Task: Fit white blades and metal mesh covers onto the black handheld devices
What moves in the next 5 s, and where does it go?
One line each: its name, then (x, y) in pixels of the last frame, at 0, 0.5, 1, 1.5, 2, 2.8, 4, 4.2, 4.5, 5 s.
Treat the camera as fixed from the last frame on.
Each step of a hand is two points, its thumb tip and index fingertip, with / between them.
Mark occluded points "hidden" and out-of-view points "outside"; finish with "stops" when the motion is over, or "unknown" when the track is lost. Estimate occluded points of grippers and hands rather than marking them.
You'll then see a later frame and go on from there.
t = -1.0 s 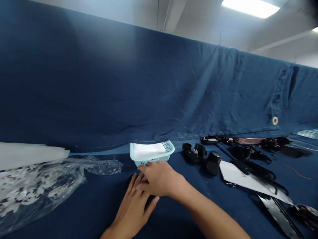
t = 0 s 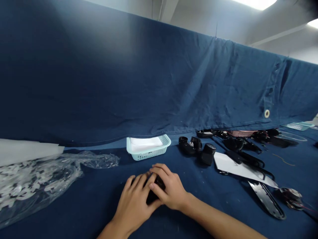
black handheld device: (154, 189) (153, 184) (156, 192) (152, 187) (152, 184) (149, 190) (143, 211) (143, 209) (142, 208) (141, 206)
left hand: (159, 199)/(157, 174) (146, 190)/(152, 175) (151, 202)/(157, 181) (151, 194)/(155, 175) (152, 192)/(149, 176) (152, 199)/(149, 181) (140, 215)/(147, 201) (139, 213)/(146, 200) (139, 209)/(146, 197) (138, 200)/(146, 193)
right hand: (152, 186)/(149, 171) (164, 164)/(162, 162) (164, 165)/(158, 170) (157, 173)/(156, 171) (158, 172)/(159, 168) (155, 173)/(156, 168) (155, 195)/(151, 201) (154, 194)/(150, 200) (152, 191)/(150, 198) (152, 186)/(152, 194)

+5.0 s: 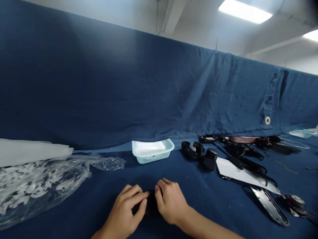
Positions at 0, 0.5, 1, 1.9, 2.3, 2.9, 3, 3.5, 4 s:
black handheld device: (148, 204) (149, 204) (147, 202) (147, 205) (150, 207) (146, 225) (145, 228) (147, 238) (140, 226)
left hand: (145, 199)/(153, 192) (145, 199)/(151, 193) (143, 198)/(150, 193) (144, 192)/(147, 195) (148, 199)/(147, 196) (146, 234)/(140, 223) outside/(139, 233) (154, 207)/(146, 221) (142, 177)/(156, 199)
right hand: (158, 187)/(157, 194) (158, 186)/(155, 194) (155, 187)/(150, 190) (154, 203)/(142, 190) (155, 198)/(144, 192) (154, 209)/(141, 196) (153, 211)/(141, 199) (158, 229)/(149, 218) (143, 224)/(137, 200)

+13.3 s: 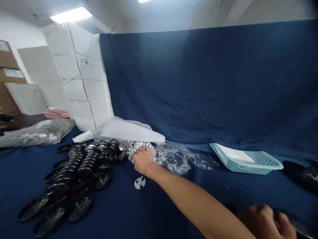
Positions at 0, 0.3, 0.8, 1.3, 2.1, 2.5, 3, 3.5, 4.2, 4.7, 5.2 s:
black handheld device: (304, 235) outside outside outside outside (306, 234) (297, 225) stops
left hand: (285, 220)/(284, 217) (281, 214)/(278, 219) (273, 204)/(272, 217) (273, 199)/(267, 206) (300, 216)/(280, 200) (287, 215)/(271, 198) (274, 202)/(266, 199) (274, 197)/(264, 203) (256, 195)/(247, 194) (206, 159)/(198, 156) (189, 162)/(183, 160)
right hand: (133, 164)/(134, 158) (136, 166)/(138, 160) (135, 189)/(134, 178) outside outside/(305, 202) (306, 217)/(293, 194) (317, 201)/(310, 209) (305, 202)/(297, 205) (302, 203)/(294, 199) outside outside

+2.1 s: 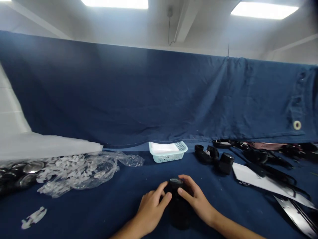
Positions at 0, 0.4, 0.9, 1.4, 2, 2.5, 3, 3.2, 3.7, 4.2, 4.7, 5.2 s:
black handheld device: (178, 202) (176, 203) (172, 197) stops
clear plastic bag of white blades: (82, 173) (82, 173) (82, 173) (82, 173) (82, 173) (82, 173) (78, 171) (78, 173) (80, 169) (79, 169) (87, 166) (82, 167)
left hand: (169, 191)/(170, 182) (167, 193)/(167, 183) (164, 185)/(165, 184) (163, 182)/(160, 188) (161, 184)/(159, 184) (122, 164)/(118, 163) (109, 171)/(105, 170) (119, 174)/(116, 172) (125, 171)/(120, 170) (133, 155)/(130, 154) (132, 159)/(130, 157) (131, 160)/(129, 159)
right hand: (179, 189)/(178, 179) (175, 189)/(177, 175) (190, 175)/(189, 182) (187, 178)/(186, 182) (187, 179)/(187, 178) (202, 167)/(203, 165) (227, 168)/(227, 161) (223, 170)/(223, 162) (220, 175)/(219, 167) (221, 174)/(223, 168) stops

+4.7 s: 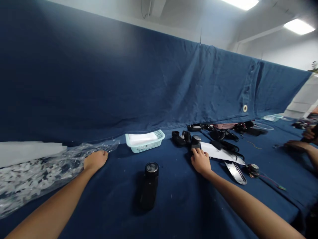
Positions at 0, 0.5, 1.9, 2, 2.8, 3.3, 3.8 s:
clear plastic bag of white blades: (42, 176) (33, 179) (59, 161) stops
left hand: (108, 156)/(105, 155) (107, 158)/(103, 157) (109, 148)/(106, 151) stops

